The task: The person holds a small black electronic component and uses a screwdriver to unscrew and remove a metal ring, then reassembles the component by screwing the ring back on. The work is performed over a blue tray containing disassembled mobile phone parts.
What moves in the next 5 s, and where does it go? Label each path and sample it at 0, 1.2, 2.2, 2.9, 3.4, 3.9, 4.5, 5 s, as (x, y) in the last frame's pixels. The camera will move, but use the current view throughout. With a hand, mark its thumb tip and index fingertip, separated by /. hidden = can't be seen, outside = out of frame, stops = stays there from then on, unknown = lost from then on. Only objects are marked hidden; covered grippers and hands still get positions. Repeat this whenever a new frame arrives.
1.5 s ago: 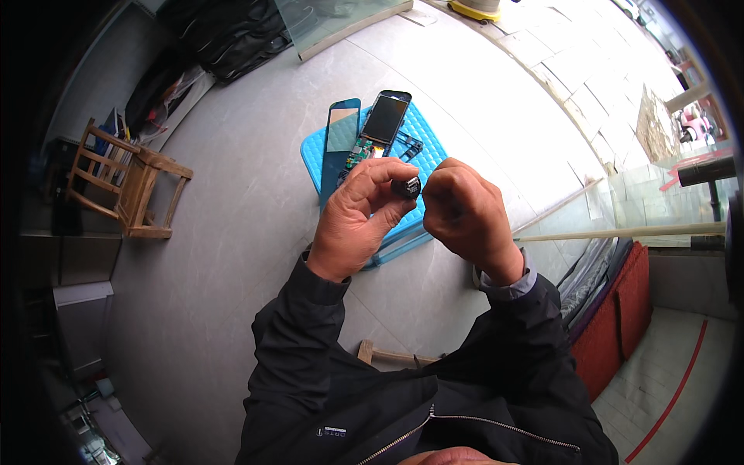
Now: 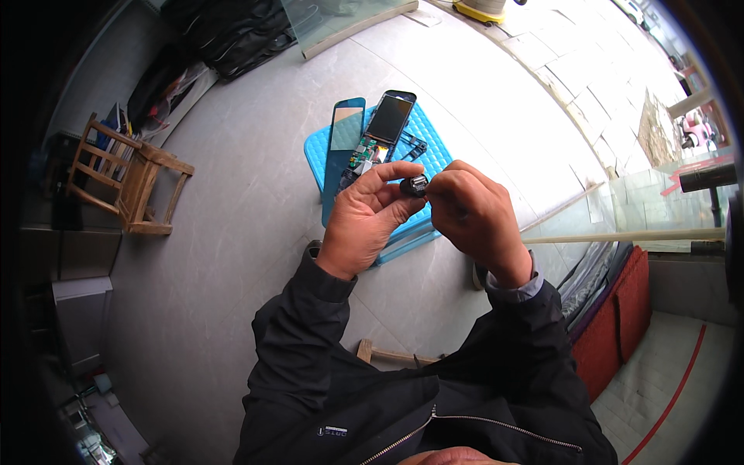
small round black electronic component: (415, 186) (418, 185) (437, 205) stops
clear-handled screwdriver: hidden hidden (484, 210) (474, 210) (472, 210) (471, 209) (466, 212) (460, 211)
left hand: (420, 201)/(419, 169) (423, 204)/(421, 170) (434, 219)/(443, 184) stops
right hand: (433, 199)/(435, 193) (467, 185)/(461, 173) (550, 188)/(525, 160) (530, 191)/(505, 163) (525, 193)/(501, 165) (514, 197)/(501, 167) (489, 204)/(491, 174) (495, 203)/(481, 174)

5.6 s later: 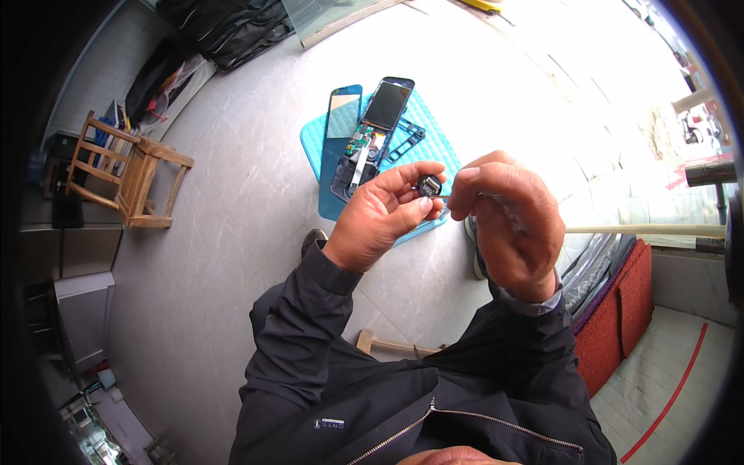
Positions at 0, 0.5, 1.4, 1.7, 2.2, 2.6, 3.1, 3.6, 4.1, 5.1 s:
small round black electronic component: (428, 186) (426, 178) (417, 171) (419, 173) (415, 172) (416, 173) (413, 170) (413, 172) (412, 171) (403, 170)
clear-handled screwdriver: (471, 198) (466, 187) (472, 176) (476, 177) (476, 175) (474, 176) (475, 173) (463, 181) (458, 180) (456, 176)
left hand: (430, 202)/(441, 169) (428, 196)/(436, 161) (425, 189)/(427, 150) (425, 192)/(429, 152) (425, 189)/(428, 150) (424, 191)/(428, 152) (423, 189)/(424, 148) (423, 191)/(425, 151) (421, 191)/(423, 151) (413, 186)/(417, 150)
right hand: (490, 197)/(462, 172) (487, 187)/(464, 160) (465, 184)/(478, 148) (465, 179)/(490, 139) (475, 174)/(483, 140) (473, 172)/(483, 148) (477, 171)/(474, 146) (469, 174)/(472, 148) (461, 176)/(470, 149) (456, 185)/(470, 175)

